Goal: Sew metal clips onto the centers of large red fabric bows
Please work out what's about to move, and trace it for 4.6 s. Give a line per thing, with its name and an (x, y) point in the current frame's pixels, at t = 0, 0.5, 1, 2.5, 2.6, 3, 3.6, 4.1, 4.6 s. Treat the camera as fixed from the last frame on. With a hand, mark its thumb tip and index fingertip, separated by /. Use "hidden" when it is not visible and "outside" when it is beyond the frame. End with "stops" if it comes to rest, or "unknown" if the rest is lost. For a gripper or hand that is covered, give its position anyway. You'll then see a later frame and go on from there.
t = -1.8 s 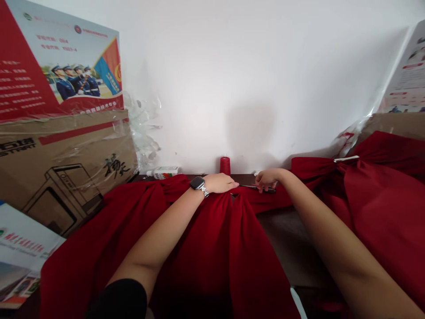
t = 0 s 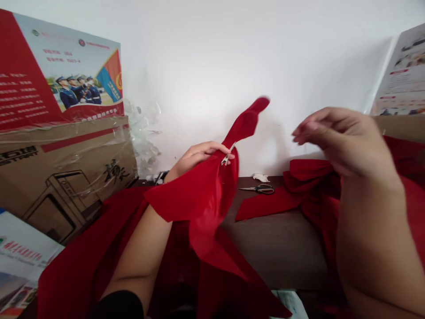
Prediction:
large red fabric bow with metal clip: (218, 173) (220, 187) (226, 173) (229, 168) (242, 161) (247, 165) (237, 171) (238, 178) (233, 183)
left hand: (215, 156)/(226, 154) (230, 157)/(236, 165) (221, 144)/(237, 154) (232, 144)/(229, 150) (245, 155)/(243, 154) (259, 170)/(253, 149) (237, 154)/(233, 161) (249, 172)/(243, 174) (232, 169)/(230, 172)
right hand: (305, 127)/(306, 128) (262, 171)/(259, 173) (248, 168)/(246, 170) unknown

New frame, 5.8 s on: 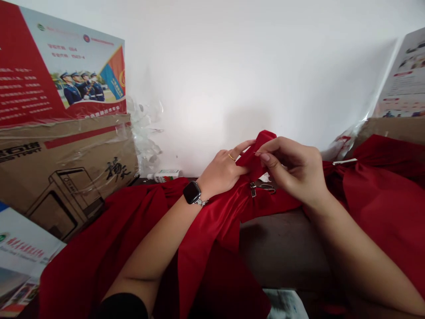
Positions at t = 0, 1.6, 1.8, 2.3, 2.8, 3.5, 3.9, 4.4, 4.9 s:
large red fabric bow with metal clip: (242, 182) (236, 182) (236, 182) (235, 182) (231, 182) (232, 184) (236, 185) (236, 182) (246, 179)
left hand: (246, 170)/(250, 174) (239, 165)/(247, 157) (242, 155)/(253, 166) (238, 153)/(238, 139) (235, 148)/(239, 147) (237, 152)/(237, 158) (234, 148)/(240, 144) (228, 140)/(233, 141) (226, 141)/(223, 140)
right hand: (263, 157)/(261, 163) (275, 154)/(271, 159) (277, 154)/(271, 157) (269, 153)/(263, 156) (259, 155)/(255, 159) (263, 158)/(259, 163) (270, 152)/(267, 154) (269, 149)/(267, 150) (269, 151)/(269, 154)

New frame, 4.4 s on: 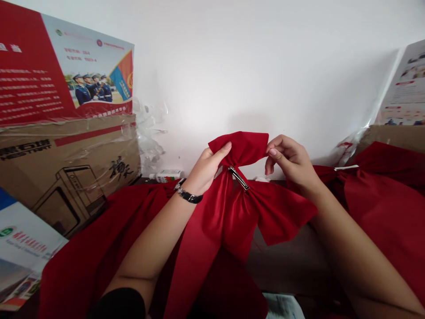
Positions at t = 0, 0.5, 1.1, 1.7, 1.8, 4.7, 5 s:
large red fabric bow with metal clip: (238, 184) (248, 181) (249, 182) (259, 182) (258, 181) (263, 190) (264, 188)
left hand: (231, 143)/(236, 144) (230, 144)/(226, 143) (236, 147)/(238, 133) (264, 171)/(246, 155) (259, 167)/(243, 156) (255, 179)/(257, 163) (265, 177)/(262, 162)
right hand: (271, 153)/(269, 154) (271, 155)/(271, 157) (272, 153)/(273, 156) (269, 151)/(270, 155) (269, 151)/(271, 154) (289, 146)/(285, 153) (287, 147)/(285, 153)

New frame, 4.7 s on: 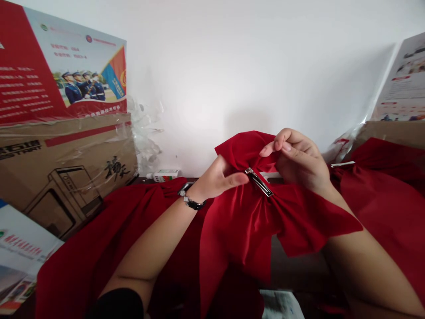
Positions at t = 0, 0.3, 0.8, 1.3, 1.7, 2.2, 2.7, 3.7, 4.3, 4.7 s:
large red fabric bow with metal clip: (258, 188) (260, 186) (261, 182) (251, 173) (249, 182) (249, 186) (248, 179) (244, 183) (245, 188) (246, 192)
sewing needle with red thread: (282, 146) (280, 144) (282, 145) (284, 145) (286, 145) (287, 155) (316, 136) (377, 95) hidden hidden
left hand: (249, 177)/(252, 161) (260, 175)/(257, 160) (263, 169)/(251, 150) (254, 175)/(253, 155) (251, 176)/(252, 163) (257, 180)/(257, 153) (260, 188)/(264, 150) (251, 177)/(248, 163) (255, 186)/(258, 141) (257, 192)/(262, 145)
right hand: (284, 143)/(280, 150) (281, 145)/(279, 150) (283, 149)/(279, 153) (288, 137)/(287, 140) (286, 140)/(287, 143) (290, 153)/(283, 158) (279, 160)/(275, 161) (355, 112)/(368, 112) (275, 166)/(273, 173) (271, 167)/(277, 179)

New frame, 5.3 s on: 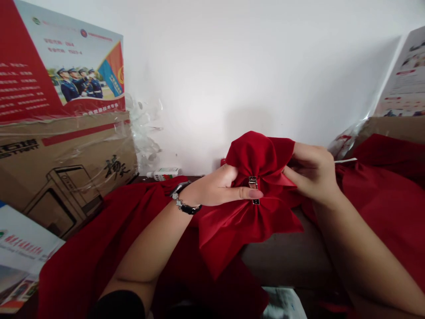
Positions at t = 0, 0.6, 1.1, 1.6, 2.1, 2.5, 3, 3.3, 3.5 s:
large red fabric bow with metal clip: (254, 193) (256, 187) (256, 187) (255, 187) (256, 187) (257, 187) (242, 167) stops
left hand: (264, 197)/(259, 177) (264, 182)/(259, 142) (260, 179)/(263, 153) (259, 178)/(260, 145) (261, 182)/(260, 147) (264, 184)/(261, 145) (252, 163)/(240, 145) (251, 162)/(238, 148) (249, 167)/(242, 152)
right hand: (269, 166)/(277, 174) (277, 160)/(278, 159) (278, 162)/(285, 167) (277, 164)/(286, 171) (287, 165)/(292, 176) (291, 161)/(299, 176) (265, 154)/(258, 144) (271, 154)/(271, 152) (261, 165)/(257, 162)

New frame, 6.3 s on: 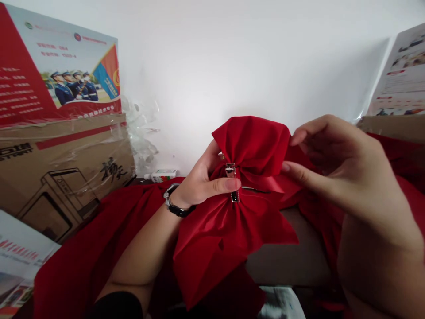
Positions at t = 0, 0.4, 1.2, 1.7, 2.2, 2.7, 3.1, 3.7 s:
large red fabric bow with metal clip: (236, 191) (241, 197) (227, 175) (225, 175) (234, 181) (254, 199) (258, 207) (261, 224)
sewing needle with red thread: hidden hidden (299, 123) (295, 127) (275, 119) (307, 122) (303, 122) (273, 140)
left hand: (239, 184)/(241, 142) (236, 199)/(249, 145) (226, 161)/(229, 131) (228, 164)/(228, 130) (240, 176)/(239, 134) (261, 208)/(253, 195) (268, 216)/(268, 201) (254, 231)/(256, 220)
right hand: (280, 165)/(295, 148) (285, 147)/(299, 118) (299, 129)/(301, 113) (287, 135)/(297, 114) (271, 163)/(271, 118) (286, 143)/(304, 100) (284, 141)/(297, 104) (269, 156)/(263, 121)

